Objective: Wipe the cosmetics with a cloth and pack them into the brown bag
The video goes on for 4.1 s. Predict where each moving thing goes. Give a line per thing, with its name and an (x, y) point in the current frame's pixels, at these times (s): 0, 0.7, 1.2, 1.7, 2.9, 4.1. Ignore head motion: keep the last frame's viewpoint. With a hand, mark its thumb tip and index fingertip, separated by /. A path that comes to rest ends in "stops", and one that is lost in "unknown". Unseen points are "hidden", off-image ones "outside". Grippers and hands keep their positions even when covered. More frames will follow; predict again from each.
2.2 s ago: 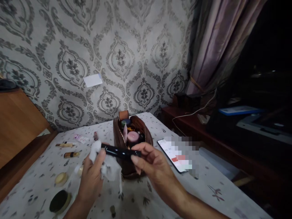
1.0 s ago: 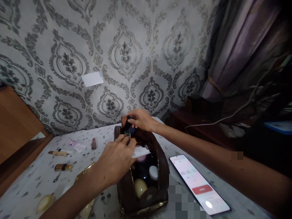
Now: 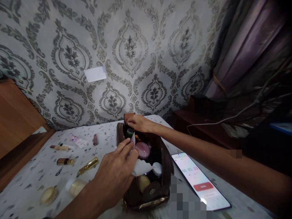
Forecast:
white wiping cloth: (141, 168) (137, 176) (137, 177) (137, 178) (94, 183) (62, 180)
left hand: (124, 167)/(138, 152) (116, 177)/(135, 159) (114, 180)/(135, 159) (116, 178)/(135, 159) (96, 182)/(102, 172) (66, 179)/(68, 176)
right hand: (129, 123)/(128, 128) (128, 126)/(127, 126) (129, 127)/(126, 128) (131, 127)/(126, 130) (131, 130)/(124, 131) outside

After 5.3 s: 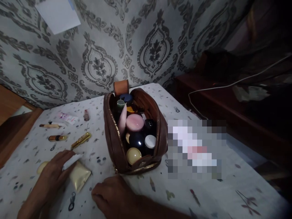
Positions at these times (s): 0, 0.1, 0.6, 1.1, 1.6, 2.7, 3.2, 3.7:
white wiping cloth: (71, 161) (68, 162) (40, 158) (7, 173) (42, 196) (93, 189) (86, 201) (73, 191)
round jar with dark green lid: (43, 197) (43, 197) (43, 197) (43, 197) hidden (104, 197) (102, 201) (100, 207)
left hand: (74, 163)/(75, 156) (74, 162)/(75, 155) (42, 155)/(49, 153) (13, 171)/(19, 173) (45, 198)/(49, 187) (101, 193)/(106, 177) (91, 197)/(99, 168) (71, 188)/(96, 170)

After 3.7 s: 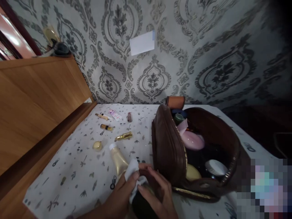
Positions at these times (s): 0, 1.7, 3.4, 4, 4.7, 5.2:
white wiping cloth: (134, 175) hidden hidden hidden hidden (213, 217)
round jar with dark green lid: (142, 204) hidden (137, 211) (142, 204) outside outside

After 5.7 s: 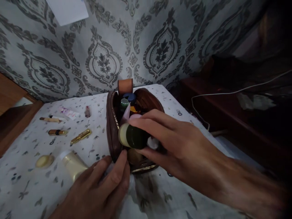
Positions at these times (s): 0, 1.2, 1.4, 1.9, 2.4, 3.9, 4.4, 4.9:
white wiping cloth: (130, 204) (130, 210) (131, 213) (132, 210) (132, 208) (124, 201) (125, 218) (97, 194)
round jar with dark green lid: (133, 136) (125, 136) (124, 138) hidden hidden (124, 146) hidden hidden
left hand: (114, 182)/(129, 165) (113, 182)/(127, 166) (111, 181)/(127, 166) (111, 181)/(128, 168) (109, 179)/(127, 167) (108, 180)/(129, 167) (117, 192)/(133, 182) (79, 195)/(88, 192)
right hand: (141, 142)/(128, 128) (129, 139)/(123, 136) (131, 137)/(125, 137) unknown

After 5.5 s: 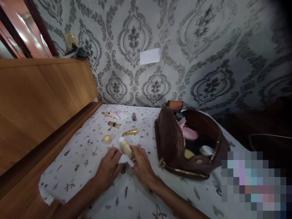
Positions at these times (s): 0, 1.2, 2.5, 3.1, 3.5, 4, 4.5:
white wiping cloth: (126, 160) (110, 130) (144, 152) (140, 150) (144, 148) (145, 152) (145, 163)
small jar with yellow lid: (107, 139) (108, 139) (140, 163) (142, 162) (146, 159) (147, 161) (148, 161)
gold cream tube with white cap: (125, 148) (128, 146) (132, 145) stops
left hand: (120, 159)/(123, 160) (108, 134)/(112, 130) (136, 158)/(139, 145) (137, 150)/(137, 144) (142, 156)/(141, 145) (146, 157)/(145, 147) (145, 153)/(146, 160)
right hand: (130, 158)/(128, 148) (136, 155)/(131, 147) (160, 163)/(149, 161) (147, 169)/(150, 161) (151, 165)/(154, 155) stops

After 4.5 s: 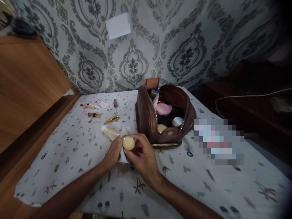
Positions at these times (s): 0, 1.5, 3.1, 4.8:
white wiping cloth: (123, 146) (129, 150) hidden (122, 145)
small jar with yellow lid: (129, 143) (143, 161) hidden (155, 119)
left hand: (120, 138)/(126, 143) (124, 148)/(125, 149) unknown
right hand: (126, 147)/(127, 138) (146, 166)/(144, 145) (160, 119)/(156, 116) unknown

